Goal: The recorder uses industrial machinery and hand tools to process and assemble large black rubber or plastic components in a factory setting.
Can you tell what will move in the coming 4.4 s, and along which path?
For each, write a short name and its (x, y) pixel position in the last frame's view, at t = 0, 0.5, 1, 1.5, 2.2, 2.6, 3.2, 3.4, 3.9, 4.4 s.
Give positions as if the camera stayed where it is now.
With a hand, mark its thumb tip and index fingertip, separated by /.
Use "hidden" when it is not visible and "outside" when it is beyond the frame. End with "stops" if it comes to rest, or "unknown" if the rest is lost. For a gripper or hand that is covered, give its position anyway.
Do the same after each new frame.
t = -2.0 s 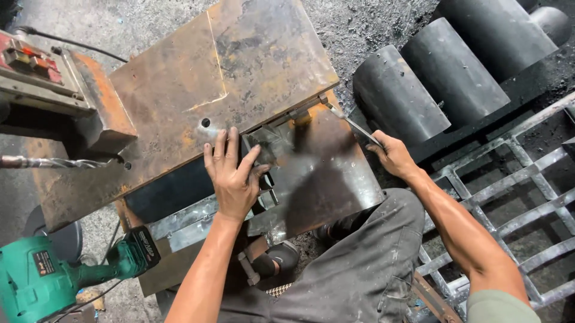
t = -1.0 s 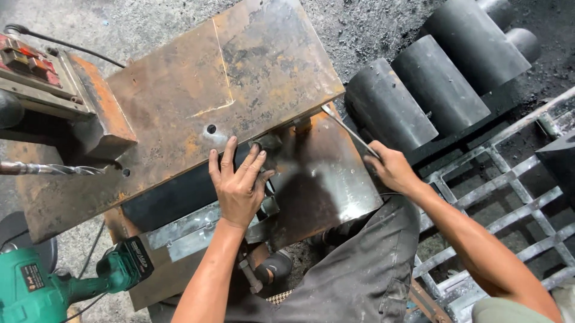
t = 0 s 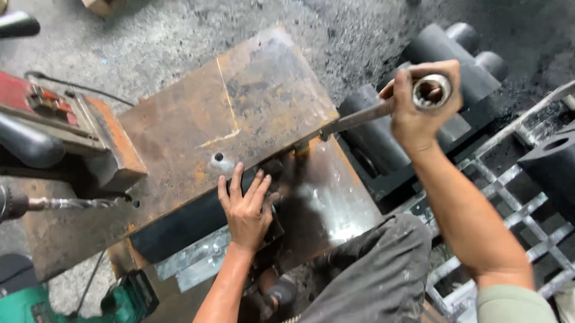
silver combination wrench: (376, 112) (425, 146) (373, 181) (361, 181) (374, 184) (359, 183) (356, 116) (359, 119) (358, 185) (365, 172)
short dark clamp bolt: (310, 142) (308, 138) (308, 138) (308, 138) (308, 138) (305, 139) (299, 139) (299, 140) (296, 145) (300, 140)
right hand: (400, 73)/(410, 75) (413, 131)/(400, 133) (357, 178)/(357, 170) (343, 174)/(346, 170) (357, 170)/(357, 168) (344, 176)/(344, 170) (322, 119)/(328, 121) (325, 121)/(330, 124) (341, 177)/(342, 172) (336, 159)/(337, 153)

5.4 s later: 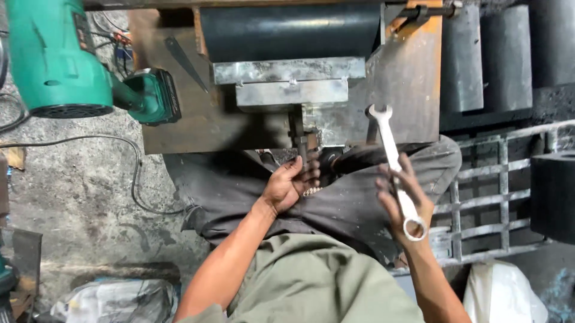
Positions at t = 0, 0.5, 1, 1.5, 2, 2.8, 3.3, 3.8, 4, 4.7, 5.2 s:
silver combination wrench: (395, 170) (382, 173) (388, 187) (362, 192) (371, 171) (381, 183) (351, 160) (375, 181) (369, 168) (375, 180) (364, 165)
left hand: (299, 158)/(315, 157) (299, 156)/(314, 159) (285, 155)/(318, 159) (286, 155)/(317, 160) (291, 156)/(316, 156) (293, 156)/(325, 158) (289, 152)/(318, 153) (296, 154)/(323, 156) (292, 154)/(317, 157) (289, 153)/(322, 157) (285, 153)/(324, 155)
right hand: (386, 192)/(395, 168) (408, 188)/(386, 180) (425, 211)/(386, 174) (383, 208)/(351, 178) (373, 177)/(376, 166) (382, 192)/(386, 178) (355, 164)/(359, 158) (380, 187)/(386, 178) (367, 175)/(375, 169) (379, 184)/(384, 178) (369, 170)/(374, 164)

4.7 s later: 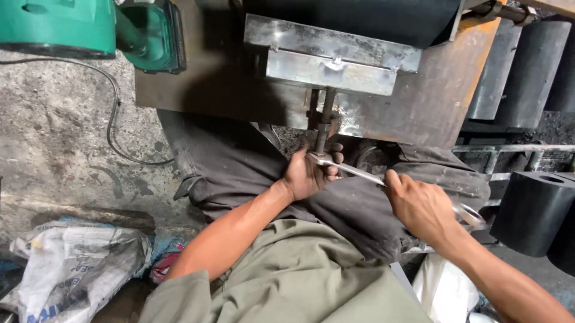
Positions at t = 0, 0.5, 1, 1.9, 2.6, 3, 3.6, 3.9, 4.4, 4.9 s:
silver combination wrench: (391, 185) (378, 163) (401, 194) (397, 176) (389, 197) (375, 161) (392, 211) (394, 187) (396, 175) (411, 176)
left hand: (304, 136)/(340, 149) (301, 136)/(342, 147) (306, 135)/(344, 147) (311, 141)/(348, 153) (312, 142)/(330, 153) (307, 138)/(330, 147) (314, 142)/(336, 153) (313, 143)/(332, 150) (307, 141)/(341, 152) (318, 142)/(354, 156)
right hand: (394, 190)/(400, 184) (382, 170)/(388, 165) (402, 203)/(407, 189) (400, 183)/(407, 175) (414, 218)/(431, 209) (398, 161)/(398, 152) (428, 243)/(419, 209) (424, 209)/(431, 189) (418, 191)/(422, 179) (450, 191)/(454, 178)

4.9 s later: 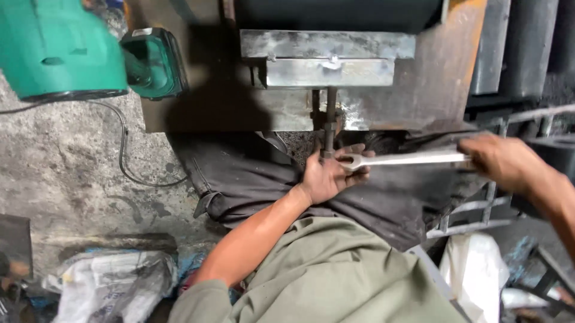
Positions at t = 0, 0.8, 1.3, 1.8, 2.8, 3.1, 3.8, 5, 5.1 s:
silver combination wrench: (422, 159) (414, 190) (407, 164) (412, 155) (418, 170) (385, 145) (424, 202) (426, 182) (428, 195)
long dark clamp bolt: (330, 123) (329, 121) (330, 122) (330, 121) (333, 118) (326, 120) (342, 123) (333, 123) (333, 121)
left hand: (324, 139)/(362, 147) (319, 140)/(346, 146) (319, 137)/(340, 143) (322, 137)/(359, 146) (321, 143)/(339, 144) (316, 140)/(339, 138) (328, 146)/(348, 149) (326, 143)/(358, 152) (326, 145)/(354, 155)
right hand: (465, 167)/(467, 154) (452, 219)/(472, 211) (436, 171)/(449, 164) (442, 163)/(447, 153) (452, 186)/(466, 172) (421, 144)/(423, 135) (459, 235)/(474, 223) (467, 201)/(474, 187) (472, 226)/(481, 211)

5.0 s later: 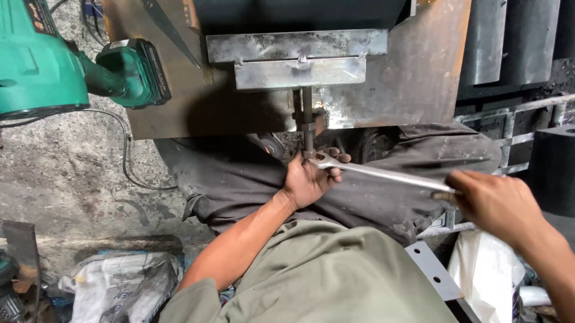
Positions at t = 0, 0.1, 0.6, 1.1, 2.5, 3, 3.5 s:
silver combination wrench: (404, 179) (403, 192) (399, 182) (382, 148) (456, 8) stops
long steel bar with block head: hidden hidden hidden hidden hidden (416, 77) (300, 45)
left hand: (306, 143)/(336, 151) (306, 144)/(332, 153) (308, 144)/(322, 148) (298, 139)/(321, 139) unknown
right hand: (447, 196)/(455, 182) (449, 222)/(459, 207) (426, 206)/(451, 191) (418, 161)/(431, 147) unknown

